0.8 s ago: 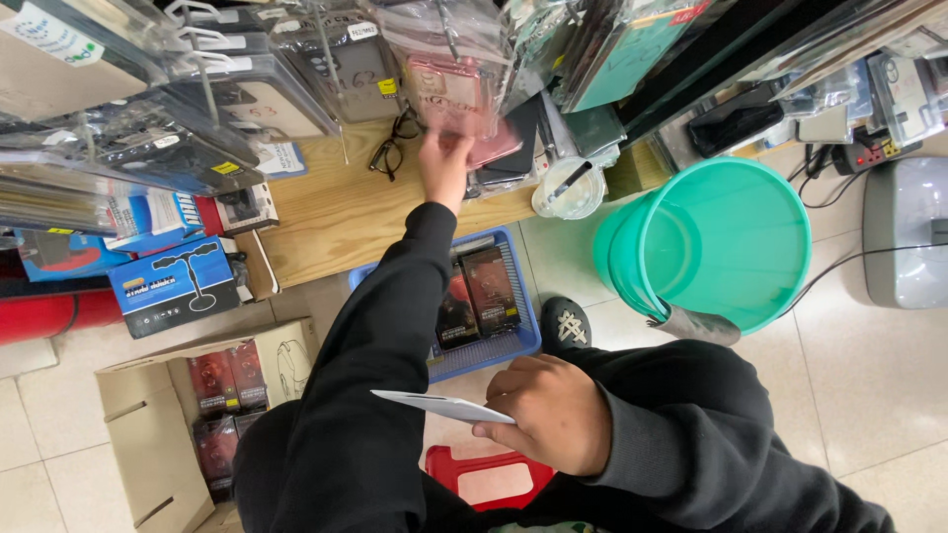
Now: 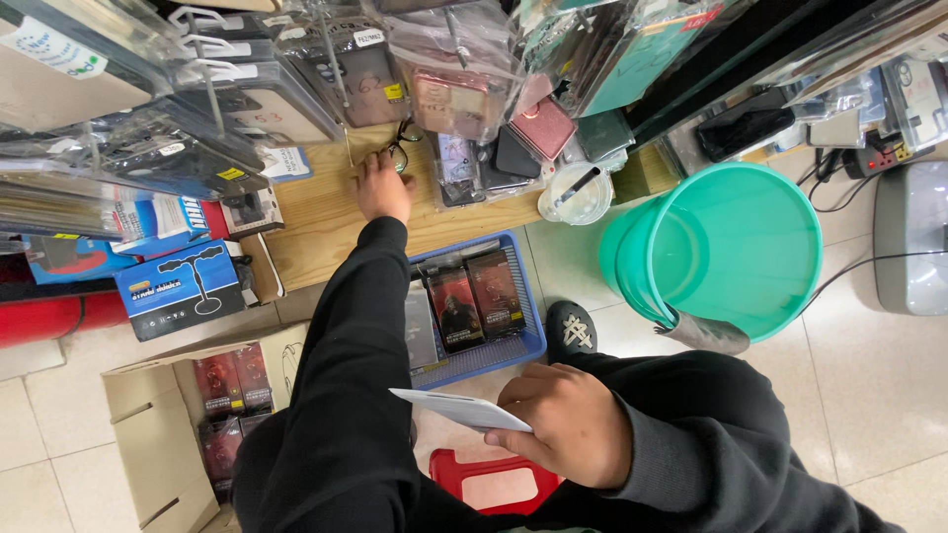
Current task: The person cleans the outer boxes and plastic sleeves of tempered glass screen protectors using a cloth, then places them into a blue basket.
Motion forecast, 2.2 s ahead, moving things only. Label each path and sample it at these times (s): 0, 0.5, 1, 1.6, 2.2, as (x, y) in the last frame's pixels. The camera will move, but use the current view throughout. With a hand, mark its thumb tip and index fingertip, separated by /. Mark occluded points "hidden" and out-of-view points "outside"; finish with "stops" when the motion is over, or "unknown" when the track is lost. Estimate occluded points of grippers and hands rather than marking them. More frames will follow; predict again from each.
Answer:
screen protector in white sleeve: (461, 410) (453, 407) (486, 323) (466, 354) (392, 419)
black-framed eyeglasses: (397, 147) (349, 175) (318, 216) (299, 253) (242, 364)
left hand: (409, 181)/(384, 157) (350, 213)/(330, 193) (336, 253)/(307, 233) (362, 215)/(379, 195) (305, 392)/(443, 366)
right hand: (487, 437)/(504, 425) (478, 436)/(493, 422) (458, 378)/(503, 384) (439, 438)/(444, 449) (392, 478)/(393, 464)

